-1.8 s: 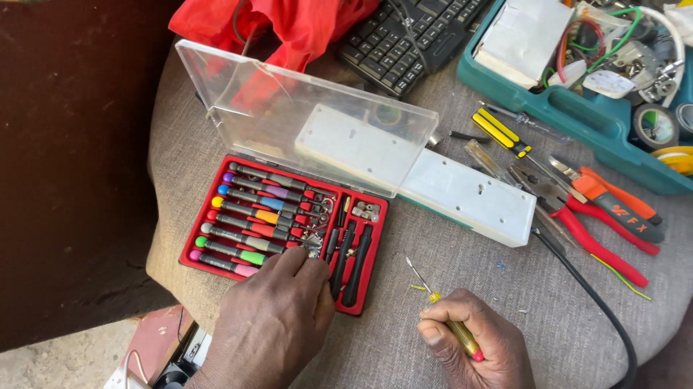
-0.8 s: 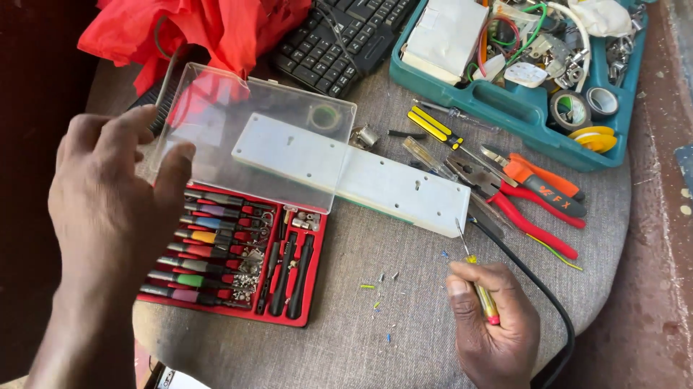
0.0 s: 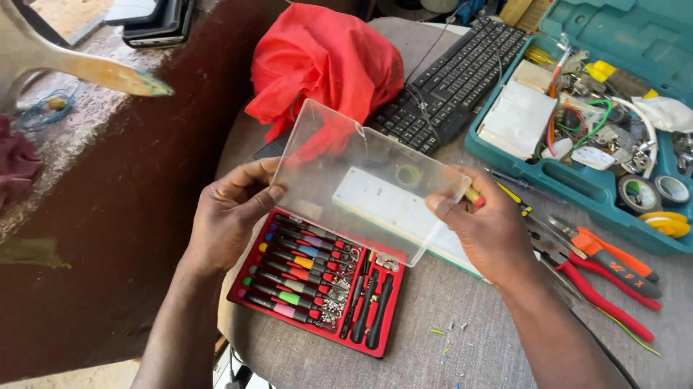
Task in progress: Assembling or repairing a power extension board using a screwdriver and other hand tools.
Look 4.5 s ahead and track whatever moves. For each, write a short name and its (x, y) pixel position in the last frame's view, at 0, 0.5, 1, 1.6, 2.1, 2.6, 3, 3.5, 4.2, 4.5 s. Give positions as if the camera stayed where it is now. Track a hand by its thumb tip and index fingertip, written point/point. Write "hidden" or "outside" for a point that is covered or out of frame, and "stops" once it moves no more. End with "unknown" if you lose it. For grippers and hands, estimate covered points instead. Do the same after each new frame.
small yellow screwdriver with red cap: (470, 193) (415, 269) (382, 314) (420, 297) (381, 300) (516, 321) (485, 304) (613, 348) (618, 343) (624, 347)
white and teal power extension board: (422, 221) (422, 221) (422, 221) (422, 221) (422, 221) (422, 221) (422, 221) (438, 226) (452, 243) (463, 259)
red case of precision screwdrivers: (318, 281) (318, 281) (318, 281) (323, 281) (298, 272) (274, 255) (290, 242) stops
clear plastic case lid: (368, 182) (327, 261) (321, 272) (328, 277) (301, 266) (274, 252) (291, 239) stops
left hand: (284, 192)/(282, 162) (275, 234)/(277, 208) (230, 239)/(246, 217) (247, 273)/(244, 257) (218, 254)/(218, 239) (211, 225)/(201, 219) (368, 249)/(369, 198) (409, 249)/(447, 201) (426, 264)/(460, 219) (435, 276)/(471, 234)
right hand: (434, 199)/(450, 173) (399, 298)/(398, 284) (399, 334)/(370, 322) (383, 322)/(399, 282) (350, 331)/(359, 291) (494, 342)/(483, 318) (469, 330)/(463, 319) (587, 356)/(580, 344) (595, 347)/(592, 339) (600, 351)/(596, 341)

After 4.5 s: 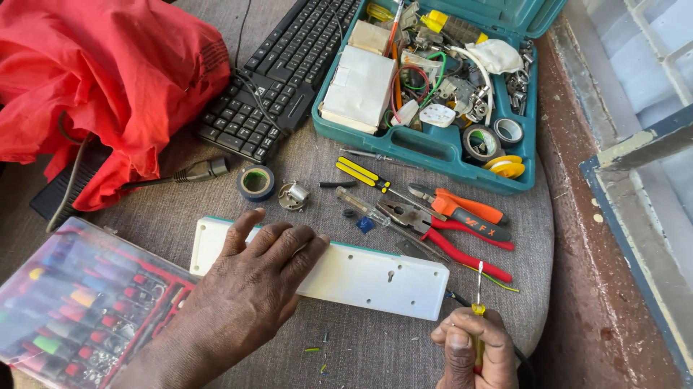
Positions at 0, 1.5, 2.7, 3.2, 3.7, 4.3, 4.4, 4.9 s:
small yellow screwdriver with red cap: (479, 319) (424, 272) (433, 248) (419, 251) (414, 257) (419, 252) (420, 253) (404, 267)
white and teal power extension board: (322, 270) (355, 291) (373, 293) stops
left hand: (300, 295)/(324, 240) (350, 318)/(356, 277) (362, 329)/(384, 291) (364, 322)/(386, 286) (361, 324)/(385, 286) stops
right hand: (458, 331)/(458, 317) (393, 272)/(389, 270) (429, 262)/(433, 217) (423, 263)/(415, 229) (411, 268)/(408, 240) (398, 260)/(413, 243) (391, 254)/(402, 227) (380, 269)/(393, 246)

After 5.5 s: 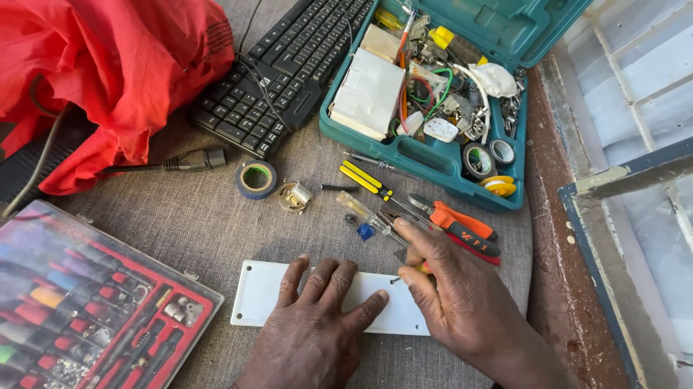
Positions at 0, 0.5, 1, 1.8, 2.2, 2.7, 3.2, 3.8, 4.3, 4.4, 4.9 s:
small yellow screwdriver with red cap: (419, 270) (419, 278) (413, 282) (395, 284) (394, 284) (393, 284) hidden hidden (396, 297) hidden hidden
left hand: (357, 341)/(384, 297) (359, 339)/(385, 297) (357, 339)/(382, 297) (363, 344)/(379, 299) (363, 343)/(379, 295) (360, 343)/(377, 301) (358, 341)/(380, 299) (355, 340)/(382, 301) (336, 333)/(368, 283) (345, 341)/(368, 281) (331, 338)/(359, 280)
right hand: (405, 272)/(401, 223) (416, 289)/(420, 273) (410, 297)/(429, 294) (402, 282)/(424, 280) (399, 288)/(410, 290) (393, 273)/(424, 273) (397, 292)/(411, 295) (393, 273)/(420, 282) (408, 286)/(407, 278) (404, 285)/(413, 280) (402, 272)/(419, 282)

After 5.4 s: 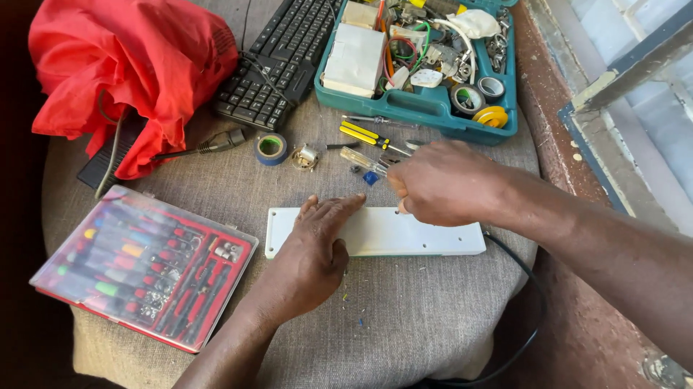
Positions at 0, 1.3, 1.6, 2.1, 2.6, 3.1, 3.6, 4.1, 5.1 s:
small yellow screwdriver with red cap: hidden (420, 191) (422, 190) (424, 189) (370, 257) (362, 248) (388, 230) (383, 229) (351, 234)
white and teal power extension board: (376, 232) (376, 232) (376, 232) (376, 232) (376, 232) (371, 233) (372, 231) (365, 231) (353, 230)
small metal screw: hidden hidden hidden (351, 271) (340, 248) hidden hidden hidden hidden
left hand: (335, 246)/(363, 202) (342, 277)/(342, 269) (339, 285)/(339, 286) (343, 276)/(340, 271) (336, 254)/(336, 257) (322, 267)/(324, 239) (329, 268)/(327, 243) (326, 264)/(331, 245) (329, 263)/(331, 248)
right hand: (402, 199)/(410, 199) (429, 197)/(418, 173) (425, 198)/(420, 185) (433, 199)/(431, 183) (347, 254)/(344, 249) (348, 245)/(341, 239) (384, 248)/(374, 215) (380, 244)/(376, 226) (354, 241)/(351, 234)

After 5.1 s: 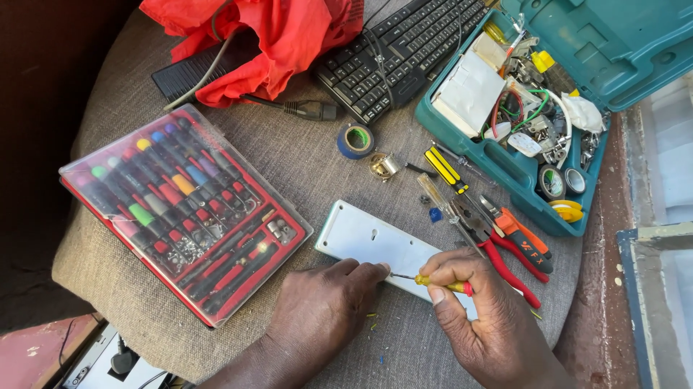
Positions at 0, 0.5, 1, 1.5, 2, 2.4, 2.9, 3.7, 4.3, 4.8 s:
small yellow screwdriver with red cap: (436, 283) (422, 277) (421, 276) (413, 283) (400, 280) (402, 275) hidden hidden (394, 285) (389, 283)
left hand: (374, 289)/(381, 274) (375, 287)/(382, 274) (377, 284)/(383, 274) (375, 286)/(382, 274) (373, 287)/(381, 275) (374, 284)/(380, 279) (373, 289)/(372, 289) (373, 284)/(373, 287) (375, 285)/(376, 287) (376, 283)/(382, 279)
right hand: (438, 293)/(434, 282) (413, 296)/(417, 262) (403, 285)/(415, 250) (422, 301)/(426, 283) (427, 301)/(420, 290) (405, 292)/(423, 278) (397, 279)/(426, 276) (407, 295)/(413, 290) (422, 299)/(417, 283) (419, 300)/(405, 293)

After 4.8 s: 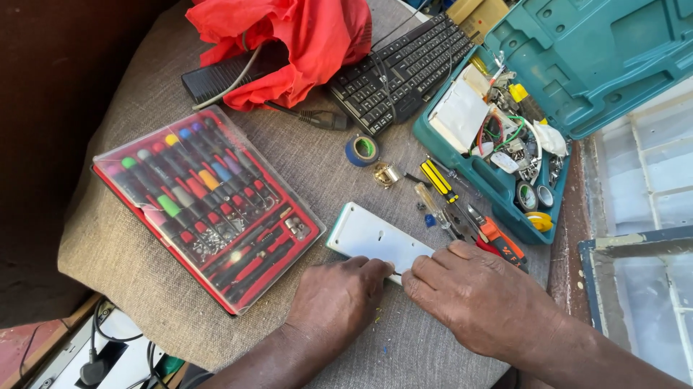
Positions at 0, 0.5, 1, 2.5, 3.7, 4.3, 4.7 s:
small yellow screwdriver with red cap: (398, 274) (418, 277) (413, 277) hidden (540, 334) (498, 298) (504, 331)
white and teal power extension board: (401, 253) (401, 253) (399, 255) (398, 254) (464, 280) (424, 223) (398, 204)
left hand: (382, 277)/(385, 274) (381, 280)/(385, 274) (384, 281)/(385, 276) (381, 281)/(372, 288) (439, 273)/(448, 229) (449, 263)/(383, 206) (407, 233)/(364, 181)
right hand: (426, 289)/(412, 283) (409, 292)/(428, 269) (412, 288)/(440, 283) (414, 289)/(410, 290) (495, 331)/(493, 303) (473, 280)/(442, 283) (464, 333)/(437, 326)

